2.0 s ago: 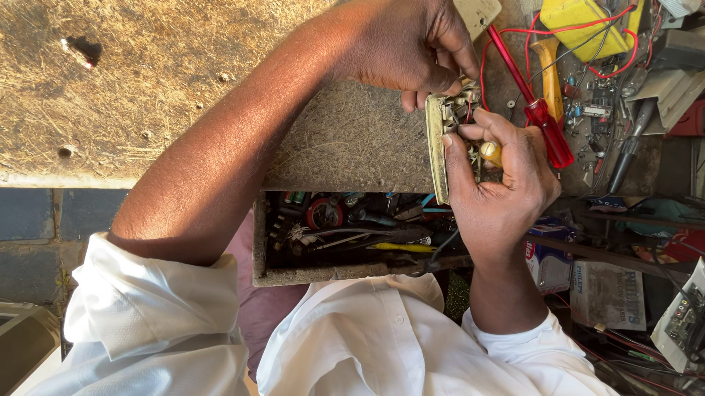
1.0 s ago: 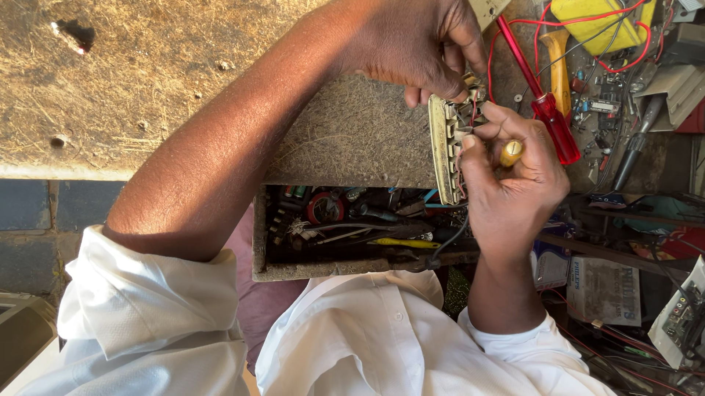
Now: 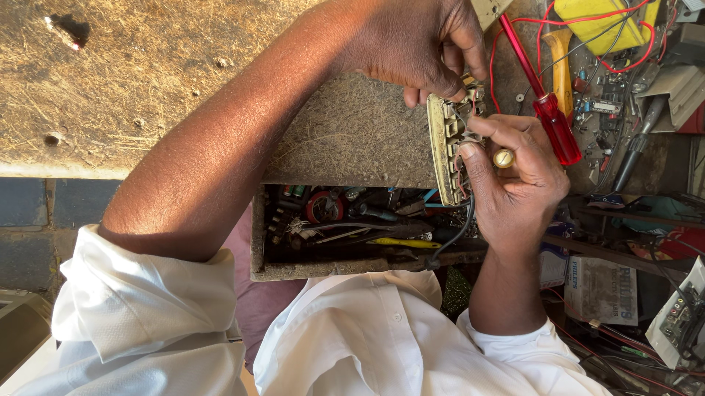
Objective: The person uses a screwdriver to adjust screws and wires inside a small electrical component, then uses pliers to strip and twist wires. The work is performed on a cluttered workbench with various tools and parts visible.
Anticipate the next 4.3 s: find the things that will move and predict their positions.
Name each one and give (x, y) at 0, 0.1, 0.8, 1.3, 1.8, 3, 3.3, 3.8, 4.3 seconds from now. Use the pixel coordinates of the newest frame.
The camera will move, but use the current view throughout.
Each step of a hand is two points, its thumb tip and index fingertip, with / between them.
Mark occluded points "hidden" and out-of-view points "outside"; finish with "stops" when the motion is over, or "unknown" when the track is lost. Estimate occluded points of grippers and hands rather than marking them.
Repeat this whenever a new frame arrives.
open cream power strip with wiring: (455, 143) (448, 138) (425, 138) (416, 142) (392, 142) (373, 158) (372, 159) (353, 142) (337, 138)
small yellow-handled screwdriver: (503, 158) (496, 152) (468, 151) (458, 156) (430, 156) (398, 181) (396, 181) (374, 164) (363, 149)
left hand: (464, 100)/(478, 82) (456, 93)/(470, 76) (434, 97)/(448, 82) (419, 100)/(434, 85) (396, 104)/(411, 88) (382, 124)/(395, 109) (382, 123)/(395, 108) (357, 101)/(369, 87) (341, 95)/(349, 85)
right hand: (466, 148)/(479, 131) (457, 143)/(468, 129) (437, 144)/(446, 136) (424, 142)/(430, 137) (389, 140)/(400, 130) (378, 155)/(383, 147) (373, 155)/(379, 150) (361, 143)/(353, 129) (342, 126)/(343, 108)

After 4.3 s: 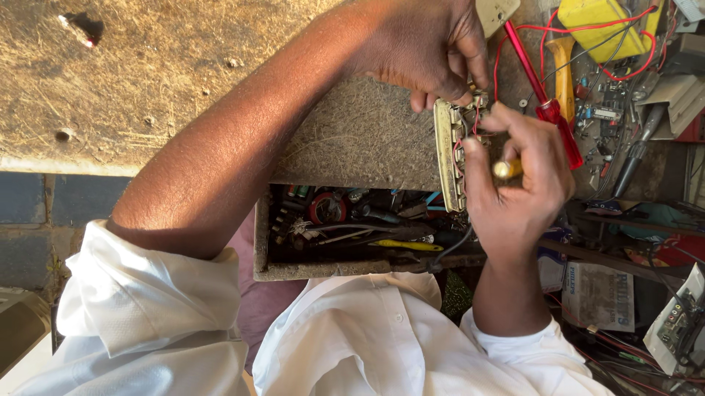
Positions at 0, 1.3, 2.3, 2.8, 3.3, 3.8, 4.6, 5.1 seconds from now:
open cream power strip with wiring: (459, 152) (442, 173) (446, 180) (439, 177) (435, 177) (428, 174) (426, 182) (422, 188)
small yellow-handled screwdriver: (508, 168) (484, 174) (491, 184) (488, 183) (485, 187) (475, 181) (466, 187) (454, 197)
left hand: (467, 99)/(474, 87) (448, 125)/(458, 114) (445, 132)/(465, 121) (441, 128)/(456, 121) (435, 130)/(449, 121) (426, 128)/(443, 118) (423, 135)/(439, 123) (425, 139)/(439, 128)
right hand: (473, 137)/(490, 115) (470, 148)/(474, 151) (457, 158)/(466, 145) (461, 158)/(464, 149) (458, 157)/(458, 148) (448, 152)/(449, 143) (433, 158)/(446, 152) (427, 162)/(437, 157)

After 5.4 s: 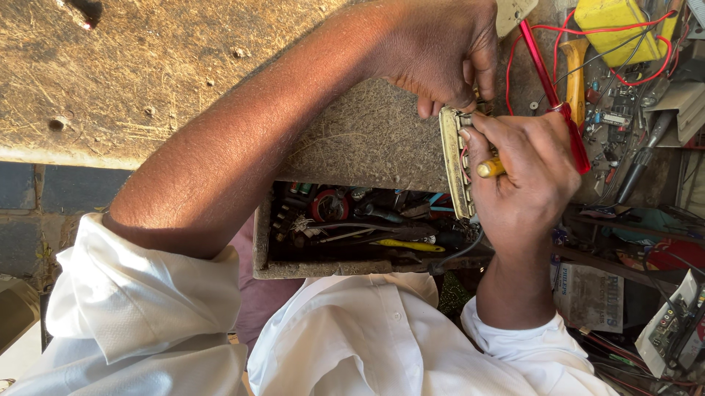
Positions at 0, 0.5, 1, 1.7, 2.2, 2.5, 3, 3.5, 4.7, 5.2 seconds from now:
open cream power strip with wiring: (462, 161) (435, 149) (429, 140) (440, 115) (470, 94) (465, 90) (463, 87) (471, 55) hidden (498, 74)
small yellow-handled screwdriver: (491, 167) (460, 167) (507, 190) (482, 211) (512, 197) (497, 200) (535, 175) (510, 150) (541, 168) (517, 168)
left hand: (465, 106)/(483, 93) (443, 96)/(459, 88) (422, 93)/(442, 84) (421, 73)/(450, 51) (458, 46)/(486, 22) (462, 36)/(489, 6) (455, 35)/(487, 0) (461, 1)/outside unknown
right hand: (467, 128)/(479, 114) (439, 134)/(443, 107) (499, 145)/(514, 125) (472, 174)/(491, 154) (485, 169)/(508, 138) (469, 177)/(498, 140) (526, 129)/(547, 111) (506, 107)/(517, 92) (513, 156)/(539, 130) (495, 141)/(510, 133)

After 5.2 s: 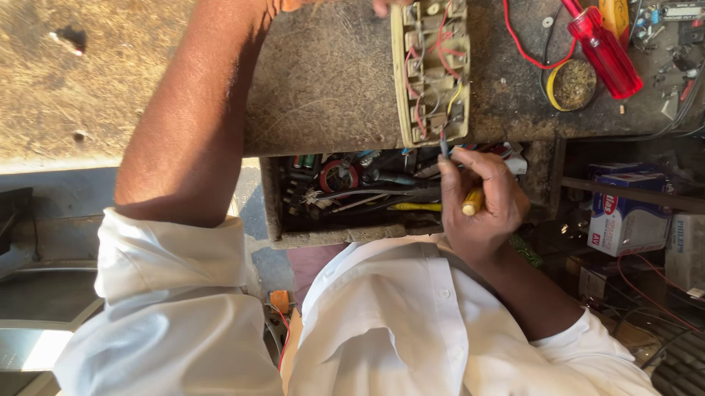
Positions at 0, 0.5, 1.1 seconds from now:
open cream power strip with wiring: (433, 69) (495, 12) (494, 19)
small yellow-handled screwdriver: (474, 201) (554, 185) (545, 183)
right hand: (444, 163)/(460, 153) (511, 133)/(542, 119) (505, 136)/(536, 118)

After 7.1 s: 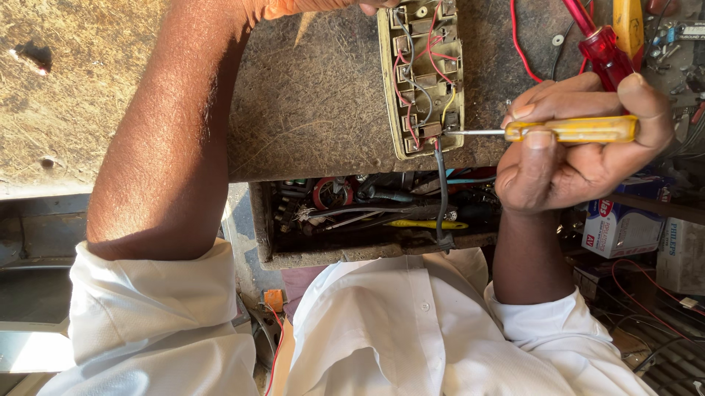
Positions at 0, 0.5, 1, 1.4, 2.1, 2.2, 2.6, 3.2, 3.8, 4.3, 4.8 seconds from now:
open cream power strip with wiring: hidden hidden hidden (421, 63) (407, 72) (406, 76) (405, 87) (404, 94) (406, 101) (401, 102) (397, 102)
small yellow-handled screwdriver: (556, 131) (583, 126) (580, 104) (574, 95) (506, 126) (493, 121) (480, 119) (470, 124) (471, 135) (462, 136) (463, 134)
right hand: (544, 129)/(642, 85) (567, 122)/(701, 93) (584, 98)/(698, 65) (574, 95)/(666, 70) (477, 92)/(538, 64) (462, 91)/(511, 58) (442, 108)/(486, 72) (434, 107)/(472, 75) (438, 119)/(474, 98) (430, 115)/(463, 90) (429, 115)/(461, 88)

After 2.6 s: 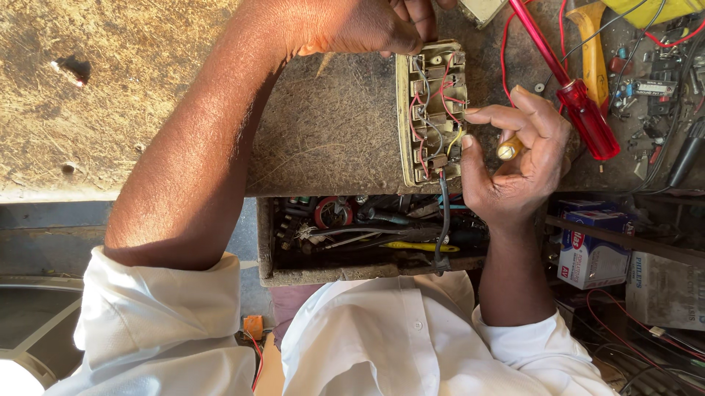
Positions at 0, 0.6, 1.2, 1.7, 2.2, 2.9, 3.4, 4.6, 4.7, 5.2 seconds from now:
open cream power strip with wiring: (432, 113) (427, 121) (427, 128) (423, 129) (422, 128) stops
small yellow-handled screwdriver: (510, 148) (498, 153) (496, 164) (489, 165) (490, 163) (490, 164) (486, 177) (492, 170) (489, 167) (482, 159)
left hand: (413, 47)/(428, 36) (391, 58)/(434, 44) (408, 70)/(427, 51) (395, 65)/(431, 58) (394, 61)/(436, 38) (386, 57)/(431, 32) (376, 48)/(429, 31) (393, 69)/(433, 27) (394, 71)/(436, 27) (390, 68)/(438, 24)
right hand: (468, 136)/(520, 103) (459, 134)/(504, 105) (460, 147)/(501, 128) (454, 142)/(494, 119) (454, 142)/(492, 117) (456, 142)/(488, 118) (458, 144)/(484, 126) (464, 132)/(483, 118) (459, 127)/(476, 112) (453, 121)/(465, 109)

